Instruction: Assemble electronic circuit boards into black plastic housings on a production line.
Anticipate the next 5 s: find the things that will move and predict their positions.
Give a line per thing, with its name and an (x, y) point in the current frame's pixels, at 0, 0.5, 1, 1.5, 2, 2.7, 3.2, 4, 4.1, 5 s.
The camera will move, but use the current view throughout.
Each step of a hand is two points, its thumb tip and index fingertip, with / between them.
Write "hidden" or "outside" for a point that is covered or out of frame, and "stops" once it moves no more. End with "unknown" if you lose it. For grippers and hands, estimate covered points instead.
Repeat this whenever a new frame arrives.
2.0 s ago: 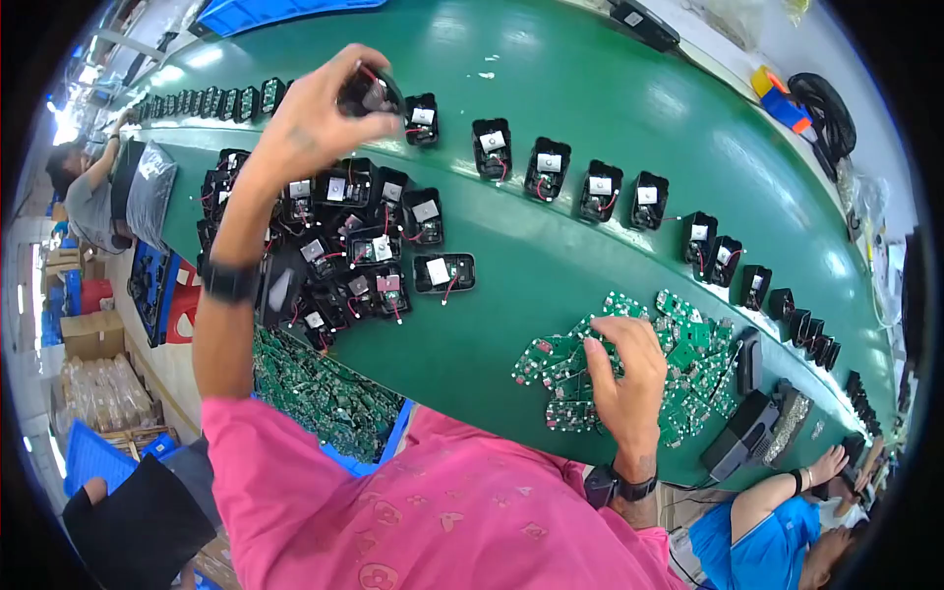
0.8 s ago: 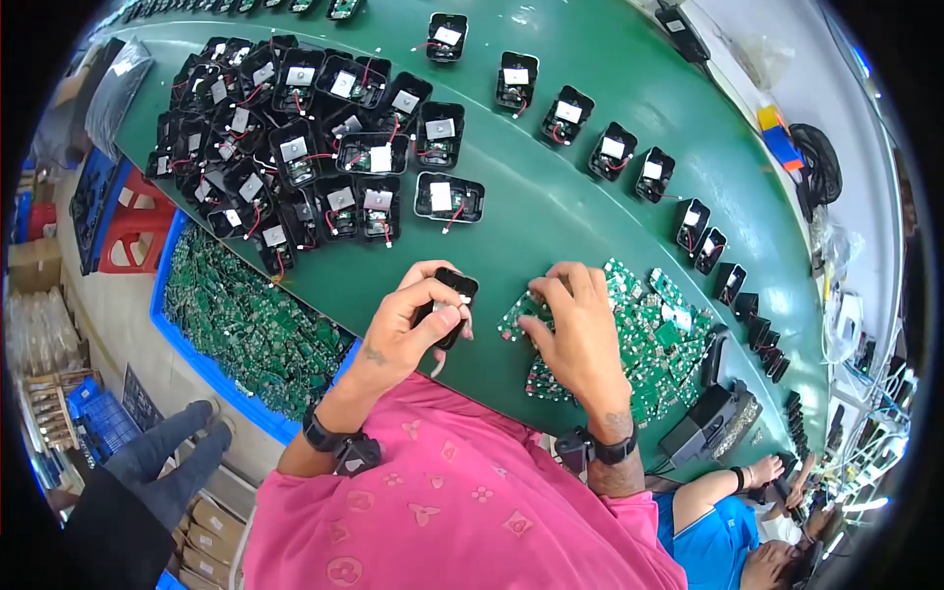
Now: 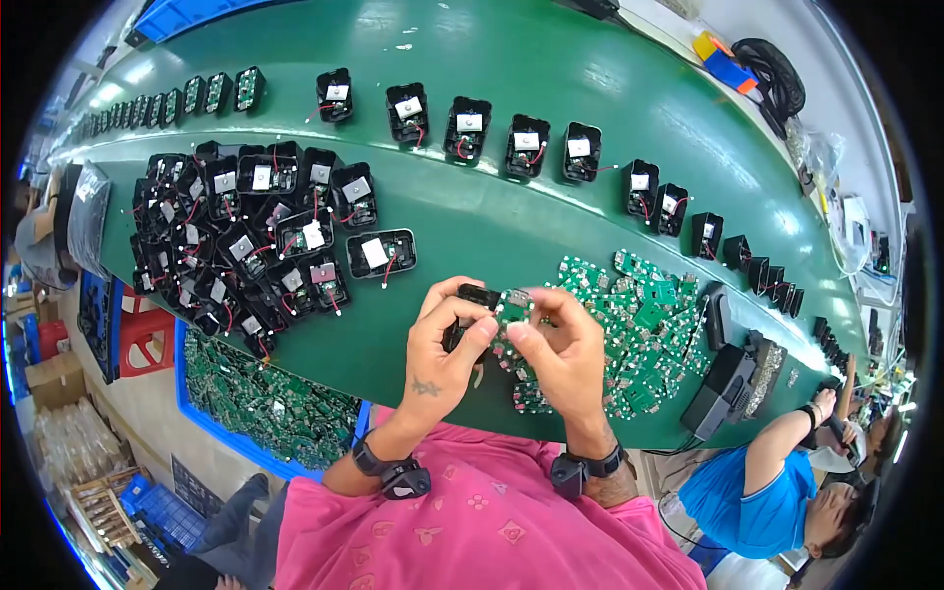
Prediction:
black plastic housing: (470, 313) (478, 306) (530, 287) (530, 285) (534, 280) (523, 276) (531, 271) (525, 276) (522, 276) (486, 253)
green circuit board: (512, 314) (506, 332) (526, 305) (532, 297) (532, 294) (518, 290) (524, 297) (534, 306) (531, 304) (495, 269)
left hand: (492, 326)/(490, 319) (497, 330)/(497, 322) (525, 323)/(526, 256) (521, 303)/(529, 250) (517, 295)/(522, 244) (514, 294)/(510, 238) (508, 309)/(507, 244) (507, 316)/(530, 255) (505, 315)/(527, 255) (490, 291)/(477, 224)
right hand: (514, 327)/(522, 295) (524, 338)/(525, 325) (543, 324)/(548, 297) (541, 307)/(538, 286) (552, 302)/(567, 273) (541, 301)/(548, 292) (541, 319)/(545, 316) (533, 330)/(538, 333) (529, 326)/(535, 329) (523, 280)/(518, 281)

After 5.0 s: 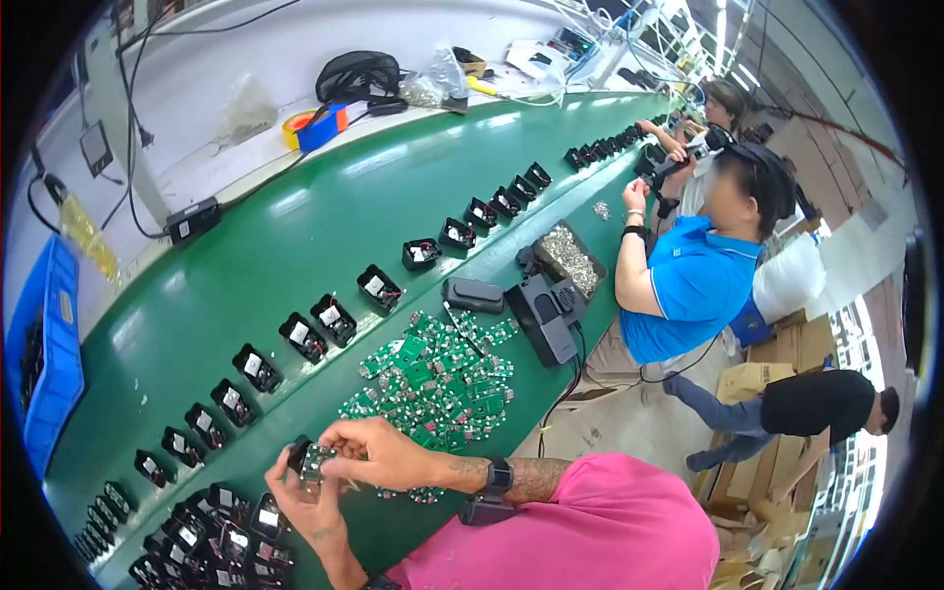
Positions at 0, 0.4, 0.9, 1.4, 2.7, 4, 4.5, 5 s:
black plastic housing: (305, 459) (322, 460) (300, 446) (325, 454) (365, 446) (241, 462) (134, 488) (127, 476)
green circuit board: (317, 462) (353, 464) (314, 451) (328, 457) (367, 448) (242, 461) (134, 486) (126, 476)
black plastic housing: (181, 445) (181, 445) (181, 445) (181, 445) (181, 445) (181, 445) (181, 445) (161, 469)
left hand: (330, 473)/(285, 451) (344, 464)/(307, 441) (305, 461)/(275, 433) (320, 462)/(299, 441) (352, 450)/(337, 426) (215, 468)/(204, 452) (127, 489)/(116, 471) (162, 479)/(146, 448)
right hand: (326, 458)/(331, 456) (332, 449)/(350, 452) (328, 453)/(341, 456) (335, 451)/(338, 444) (371, 442)/(344, 414) (265, 450)/(242, 421) (241, 445)/(206, 412) (203, 465)/(160, 460)

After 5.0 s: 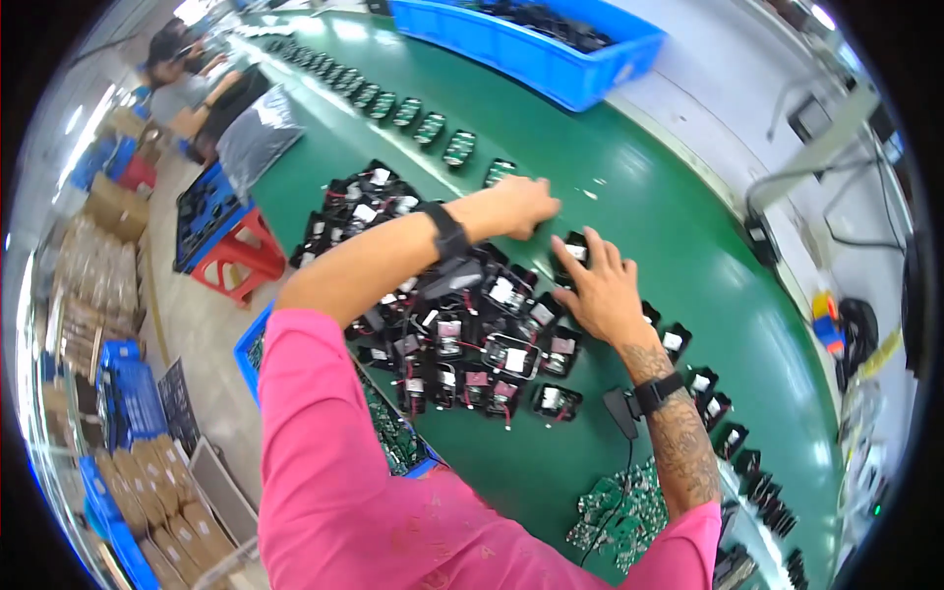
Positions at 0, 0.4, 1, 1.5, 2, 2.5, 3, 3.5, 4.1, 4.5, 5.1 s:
black plastic housing: (534, 215) (315, 141) (304, 207) (299, 216) hidden hidden hidden hidden hidden hidden hidden
black plastic housing: (572, 255) (576, 247) (556, 214) (457, 224) (292, 188) (320, 186) (279, 198) hidden hidden hidden hidden
black plastic housing: hidden hidden hidden hidden hidden hidden (450, 264) (349, 150) hidden hidden hidden
black plastic housing: (628, 316) (628, 316) (628, 316) (628, 316) (628, 316) (628, 316) (628, 316) (628, 316) (628, 316) (628, 316) (661, 345)
left hand: (522, 228)/(547, 206) (319, 160)/(321, 121) (304, 216)/(310, 174) (297, 198)/(298, 179) (307, 185)/(308, 167) (317, 180)/(318, 175) (441, 343)/(439, 266) (344, 142)/(357, 131) (353, 120)/(362, 106) (591, 299)/(636, 261) (681, 358)/(672, 310)
right hand: (564, 292)/(561, 239) (564, 269)/(568, 231) (542, 233)/(568, 184) (460, 264)/(471, 176) (417, 279)/(417, 209) (463, 259)/(473, 225) (448, 219)/(461, 215) (611, 310)/(623, 268) (688, 470)/(704, 458) (597, 507)/(622, 487) (599, 519)/(617, 507)

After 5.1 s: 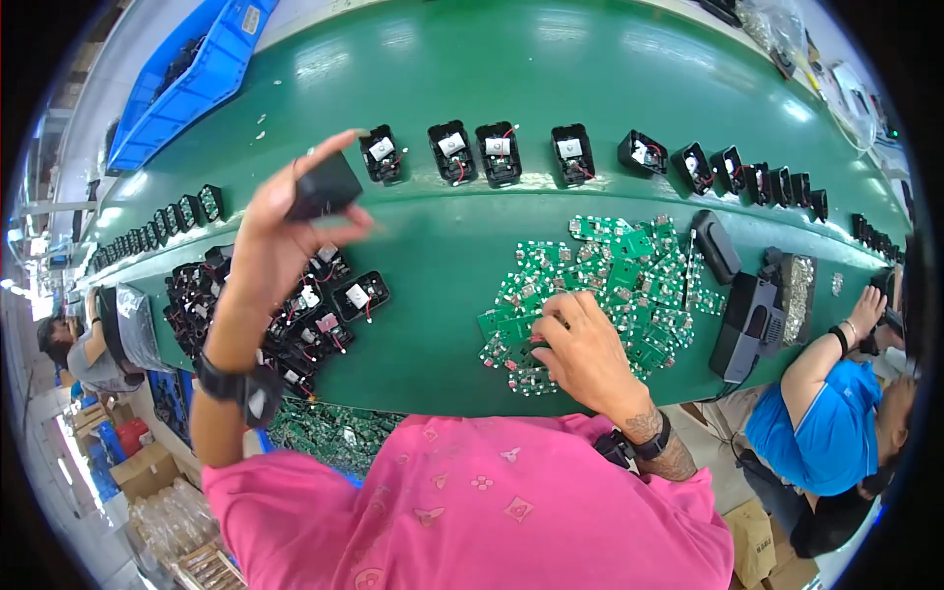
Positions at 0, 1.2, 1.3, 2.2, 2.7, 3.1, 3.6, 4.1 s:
black plastic housing: (325, 187) (494, 452) (481, 462) (436, 425) (461, 339) (492, 318) (481, 291) (487, 287)
black plastic housing: (357, 343) (357, 343) (357, 343) (418, 213) (362, 264) stops
green circuit board: hidden (389, 359) (376, 364) (434, 302) (478, 257) (487, 293) (500, 297) (512, 307)
left hand: (297, 194)/(343, 139) (496, 530)/(512, 510) (488, 536)/(502, 515) (438, 440)/(460, 443) (470, 338)/(488, 339) (495, 307)/(503, 311) (504, 323)/(488, 257) (492, 319)/(492, 250)
right hand: (544, 356)/(543, 331) (413, 388)/(410, 374) (397, 396)/(398, 377) (409, 251)/(438, 224) (495, 280)/(487, 223) (514, 306)/(503, 290) (533, 307)/(520, 295) (544, 316)/(530, 306)

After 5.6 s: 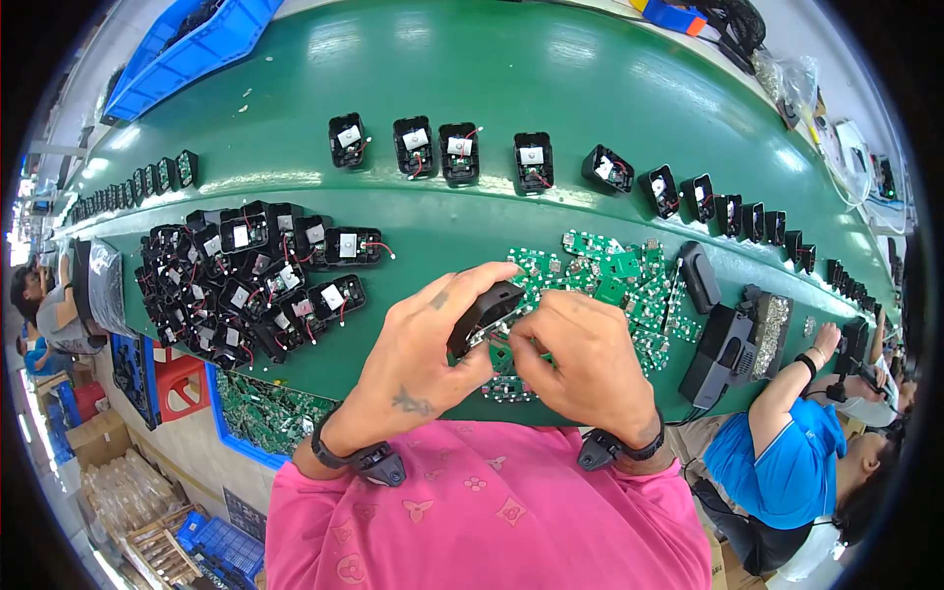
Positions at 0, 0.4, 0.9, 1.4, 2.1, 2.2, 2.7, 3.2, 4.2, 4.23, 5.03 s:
black plastic housing: (484, 316) (484, 301) (479, 277) (461, 289) (488, 272) (490, 277) (481, 280) (284, 159) (269, 140) stops
black plastic housing: (347, 140) (347, 140) (347, 140) (347, 140) (347, 140) (347, 140) (347, 140) (347, 140) (343, 202) (343, 243) (496, 274)
green circuit board: (499, 323) (498, 311) (498, 285) (483, 301) (490, 284) (493, 284) (481, 281) (283, 159) (267, 139) stops
left hand: (478, 346)/(509, 267) (473, 332)/(501, 263) (484, 319)/(469, 247) (467, 320)/(458, 250) (457, 293)/(464, 228) (462, 301)/(473, 236) (471, 276)/(475, 249) (280, 155)/(284, 136) (349, 209)/(347, 178) (364, 240)/(365, 210) (514, 319)/(498, 250)
right hand: (521, 343)/(527, 339) (516, 334)/(518, 334) (525, 294)/(531, 275) (495, 301)/(491, 306) (500, 298)/(511, 313) (501, 298)/(515, 316) (492, 277)/(492, 235) (459, 236)/(457, 204) (520, 272)/(514, 261) (528, 269)/(520, 254) (544, 308)/(533, 299)

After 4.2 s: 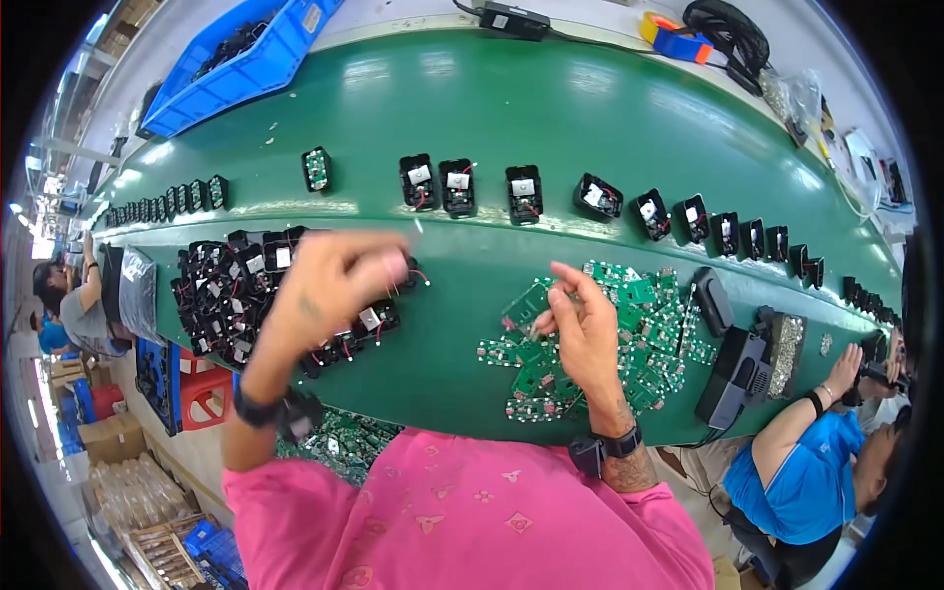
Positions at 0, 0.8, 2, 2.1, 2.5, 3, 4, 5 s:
black plastic housing: (381, 270) (520, 300) (531, 294) (536, 301) (537, 309) (536, 315) (520, 316) (589, 371)
green circuit board: (528, 305) (526, 322) (535, 314) (535, 321) (538, 328) (540, 330) (542, 330) (604, 371)
left hand: (401, 268)/(401, 241) (534, 341)/(521, 279) (524, 332)/(516, 259) (524, 338)/(523, 262) (521, 345)/(537, 272) (519, 343)/(539, 279) (528, 338)/(523, 282) (591, 375)/(611, 335)
right hand: (548, 296)/(540, 283) (562, 333)/(552, 323) (545, 334)/(553, 332) (544, 338)/(551, 336) (546, 346)/(555, 346) (549, 342)/(556, 345) (565, 331)/(573, 326) (626, 339)/(625, 366)

